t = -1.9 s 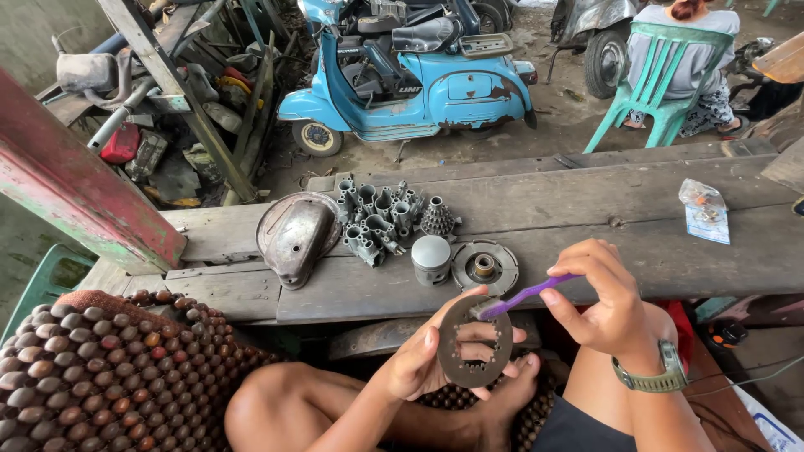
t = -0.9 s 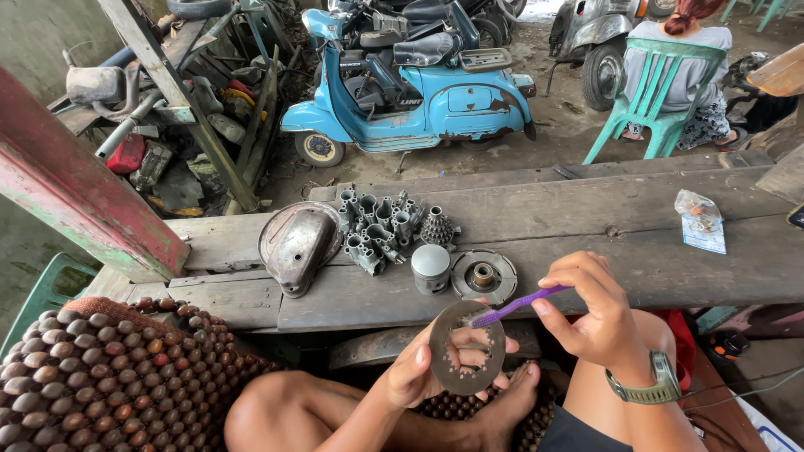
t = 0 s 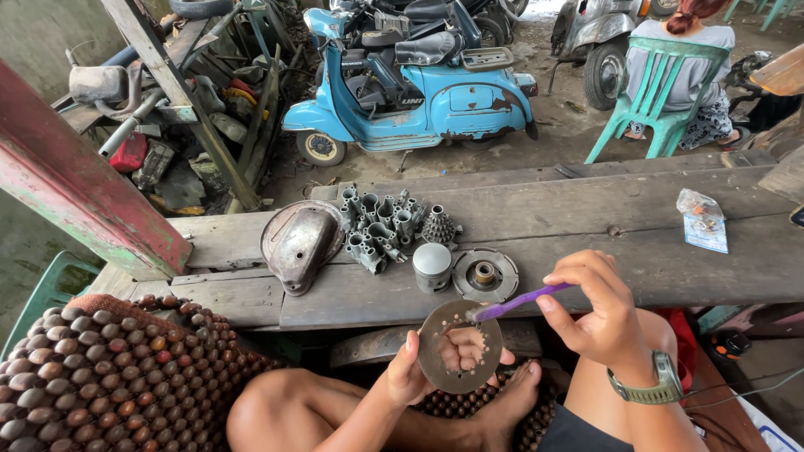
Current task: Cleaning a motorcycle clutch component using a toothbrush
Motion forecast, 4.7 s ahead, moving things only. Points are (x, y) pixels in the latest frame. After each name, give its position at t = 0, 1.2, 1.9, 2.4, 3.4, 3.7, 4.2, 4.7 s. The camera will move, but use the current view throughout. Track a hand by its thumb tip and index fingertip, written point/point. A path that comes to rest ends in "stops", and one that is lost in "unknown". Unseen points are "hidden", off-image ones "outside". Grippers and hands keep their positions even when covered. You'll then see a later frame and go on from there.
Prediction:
purple toothbrush: (521, 299) (517, 305) (515, 307) (521, 297) (507, 316) (516, 306) (505, 321) (515, 303)
right hand: (543, 299)/(550, 284) (539, 305)/(546, 288) (537, 305)/(544, 290) (544, 296)/(554, 281) (531, 313)/(538, 296) (542, 304)/(550, 288) (531, 314)/(539, 296) (541, 301)/(549, 285)

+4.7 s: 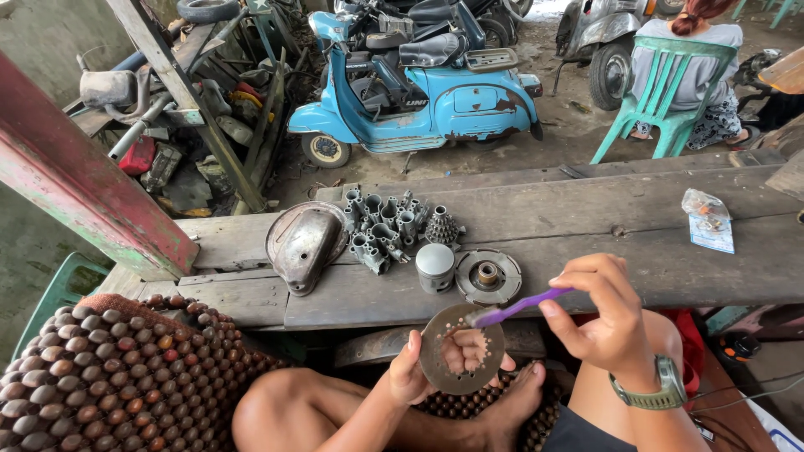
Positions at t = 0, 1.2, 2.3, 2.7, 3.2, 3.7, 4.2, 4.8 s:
toothed metal clutch plate: (461, 349) (465, 343) (477, 341) (480, 345) (466, 349) (461, 343) (453, 328) (443, 316)
purple toothbrush: (520, 304) (524, 291) (506, 312) (497, 322) (514, 299) (507, 315) (513, 303) (507, 311)
left hand: (413, 335)/(494, 326) (420, 329)/(493, 318) (456, 368)/(484, 293) (443, 360)/(477, 292) (423, 344)/(483, 293) (416, 327)/(482, 297) (410, 314)/(469, 283) (406, 323)/(434, 258)
right hand: (546, 302)/(554, 286) (542, 296)/(555, 279) (533, 315)/(537, 298) (528, 319)/(529, 303) (543, 302)/(545, 287) (541, 312)/(546, 298) (546, 306)/(549, 289) (530, 314)/(537, 295)

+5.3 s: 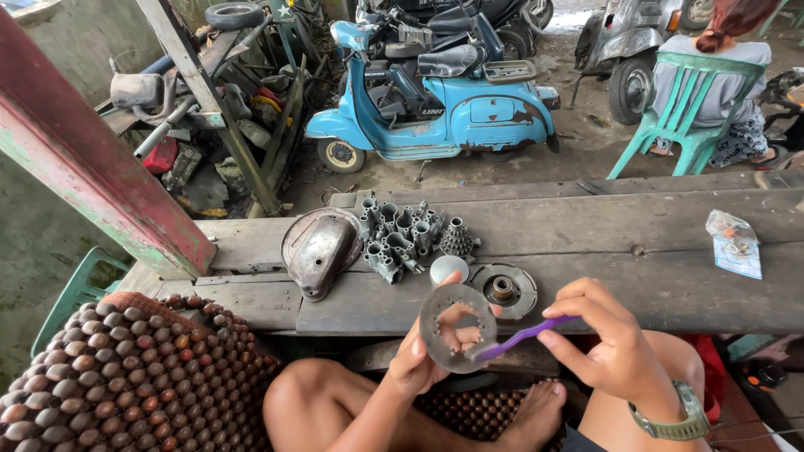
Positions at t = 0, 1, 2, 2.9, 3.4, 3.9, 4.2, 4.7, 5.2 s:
purple toothbrush: (524, 334) (530, 321) (528, 324) (523, 324) (536, 307) (536, 314) (535, 318) (546, 307) (529, 321)
left hand: (425, 345)/(458, 271) (424, 360)/(479, 291) (416, 343)/(486, 303) (419, 355)/(469, 292) (419, 361)/(470, 299) (420, 363)/(475, 302) (420, 363)/(473, 298) stops
right hand: (545, 338)/(549, 319) (555, 325)/(560, 306) (551, 328)/(556, 308) (548, 328)/(550, 309) (561, 315)/(564, 295) (558, 320)/(569, 302) (555, 324)/(565, 305) (568, 314)/(580, 299) (553, 328)/(561, 308)

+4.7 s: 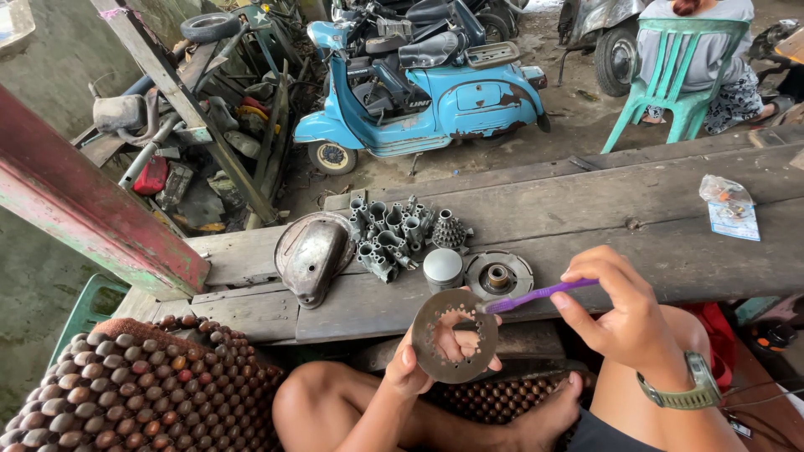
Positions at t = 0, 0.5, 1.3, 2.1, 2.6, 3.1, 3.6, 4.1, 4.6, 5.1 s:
purple toothbrush: (538, 294) (522, 310) (526, 303) (530, 293) (524, 296) (521, 307) (529, 291) (525, 295) (524, 296) (541, 293)
left hand: (416, 361)/(467, 288) (417, 360)/(467, 285) (412, 349)/(468, 286) (411, 347)/(469, 283) (413, 352)/(466, 279) (421, 353)/(475, 284) (412, 355)/(476, 286) (412, 357)/(485, 296) (418, 355)/(471, 287) (414, 353)/(471, 285)
right hand: (560, 299)/(571, 282) (547, 314)/(552, 293) (551, 307)/(558, 288) (560, 299)/(557, 282) (558, 303)/(554, 283) (559, 310)/(550, 294) (562, 298)/(558, 280) (556, 304)/(556, 282) (556, 302)/(551, 281) (563, 300)/(562, 283)

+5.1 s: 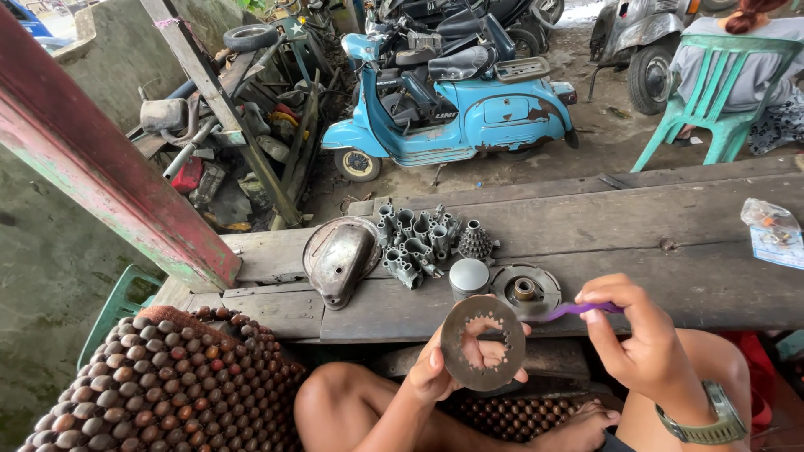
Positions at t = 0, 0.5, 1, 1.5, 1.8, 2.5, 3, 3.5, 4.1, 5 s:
toothed metal clutch plate: (482, 343) (479, 337) (477, 336) (479, 336) (480, 337) (490, 337) (498, 345) (478, 333) (509, 357) (507, 362)
purple toothbrush: (568, 308) (603, 297) (547, 310) (571, 304) (560, 315) (545, 302) (534, 324) (564, 309) (539, 317) (555, 314)
left hand: (437, 360)/(495, 296) (435, 345)/(487, 287) (434, 345)/(491, 288) (436, 344)/(484, 279) (436, 346)/(486, 281) (448, 342)/(494, 290) (457, 357)/(505, 297) (434, 342)/(482, 283) (471, 359)/(523, 309) (468, 373)/(522, 318)
right hand: (590, 316)/(591, 299) (604, 309)/(615, 288) (583, 312)/(571, 299) (592, 313)/(575, 283) (591, 310)/(574, 281) (571, 317)/(570, 309) (563, 331)/(557, 317) (590, 316)/(587, 296) (574, 322)/(556, 304) (582, 317)/(577, 289)

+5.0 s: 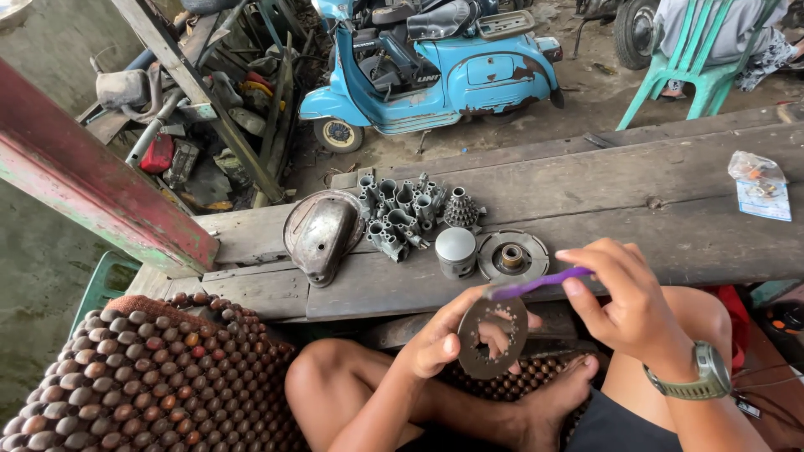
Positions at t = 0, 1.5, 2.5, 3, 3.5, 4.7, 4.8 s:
toothed metal clutch plate: (492, 333) (474, 315) (492, 325) (482, 325) (489, 324) (484, 315) (483, 313)
purple toothbrush: (540, 281) (535, 269) (518, 303) (531, 281) (537, 272) (516, 316) (519, 306)
left hand: (453, 346)/(507, 288) (444, 346)/(483, 271) (467, 358)/(501, 284) (446, 356)/(492, 278) (457, 354)/(496, 284) (450, 340)/(495, 278) (457, 343)/(495, 275)
right hand: (567, 283)/(562, 255) (567, 279)/(569, 263) (545, 305)/(545, 287) (561, 287)/(561, 270) (566, 281)/(568, 266) (547, 314)/(546, 298) (551, 305)/(550, 289)

